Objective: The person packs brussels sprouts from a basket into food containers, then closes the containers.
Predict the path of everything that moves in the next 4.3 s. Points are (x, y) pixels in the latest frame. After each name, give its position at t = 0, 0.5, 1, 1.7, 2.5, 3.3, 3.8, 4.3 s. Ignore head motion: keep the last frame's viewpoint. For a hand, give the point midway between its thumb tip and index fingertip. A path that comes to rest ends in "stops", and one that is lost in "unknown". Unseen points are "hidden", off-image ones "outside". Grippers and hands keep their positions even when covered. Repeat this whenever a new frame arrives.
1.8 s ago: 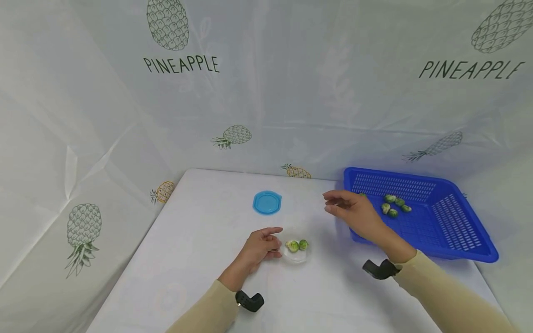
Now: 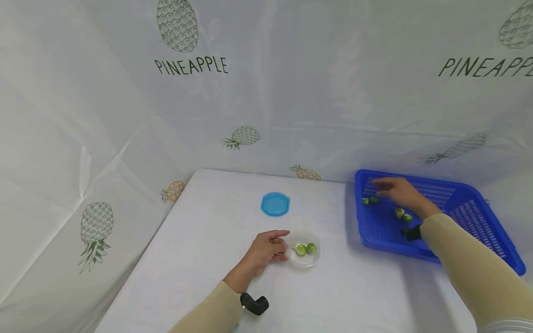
right hand: (379, 189) (378, 201) (380, 204) (375, 209) (376, 205) (380, 198) (383, 193) (384, 196)

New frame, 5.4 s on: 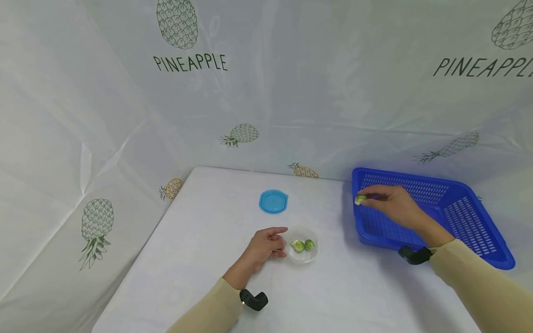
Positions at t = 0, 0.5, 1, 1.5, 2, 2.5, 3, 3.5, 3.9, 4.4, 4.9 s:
round green brussels sprout: (360, 200) (350, 203) (334, 209) (319, 219) (305, 234) (297, 238) (294, 242) (292, 246) stops
right hand: (365, 200) (355, 204) (339, 211) (321, 222) (306, 236) (298, 241) (295, 245) (297, 246) (299, 238) (303, 231) (306, 226)

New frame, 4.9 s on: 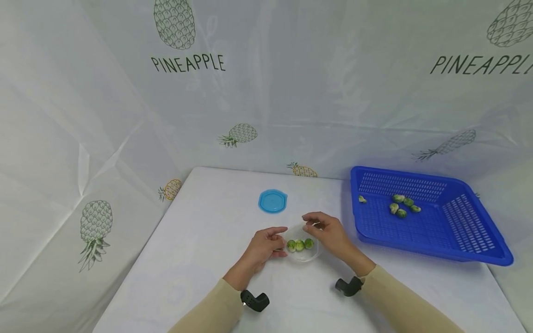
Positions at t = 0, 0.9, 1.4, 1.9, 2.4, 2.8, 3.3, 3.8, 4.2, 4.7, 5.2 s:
right hand: (306, 225) (340, 193) (363, 178) (371, 173) (373, 179) (369, 186) (367, 197) (366, 202) (365, 206) (367, 198) (369, 196)

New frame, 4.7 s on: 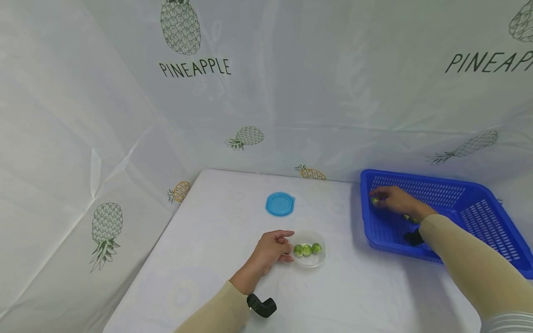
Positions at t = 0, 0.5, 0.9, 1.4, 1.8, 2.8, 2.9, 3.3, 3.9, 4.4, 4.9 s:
small pale brussels sprout: (375, 201) (378, 199) (381, 195) (382, 192) (382, 190) (361, 198) (357, 200) (350, 206) (334, 221) (328, 229) (316, 241)
right hand: (378, 202) (380, 201) (384, 196) (387, 193) (386, 190) (367, 198) (364, 201) (356, 208) (339, 223) (332, 232) (320, 245)

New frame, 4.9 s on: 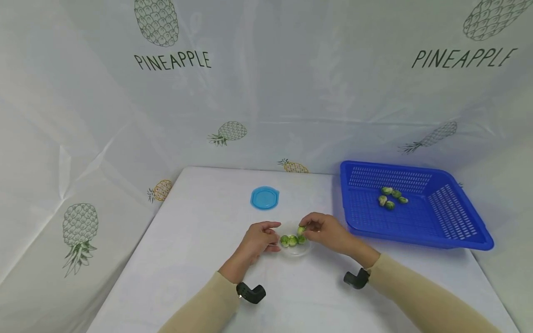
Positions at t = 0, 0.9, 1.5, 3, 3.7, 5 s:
small pale brussels sprout: (301, 230) (291, 243) (294, 250) stops
right hand: (304, 234) (294, 246) (294, 245) (295, 234) (315, 207) (375, 171)

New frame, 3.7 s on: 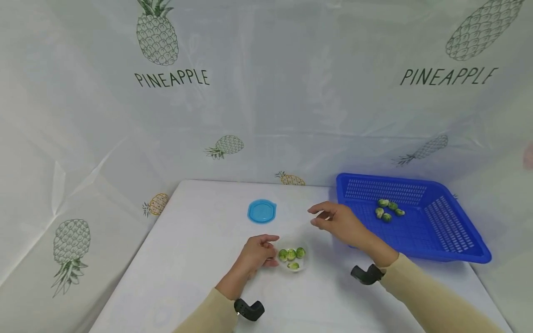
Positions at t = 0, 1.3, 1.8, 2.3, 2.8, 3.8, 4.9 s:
green and white brussels sprout: (379, 213) (379, 213) (379, 213) (379, 213) (379, 213) (376, 211) (369, 204)
right hand: (312, 220) (371, 183) (379, 191) (384, 198) (384, 204) (383, 209) (372, 206)

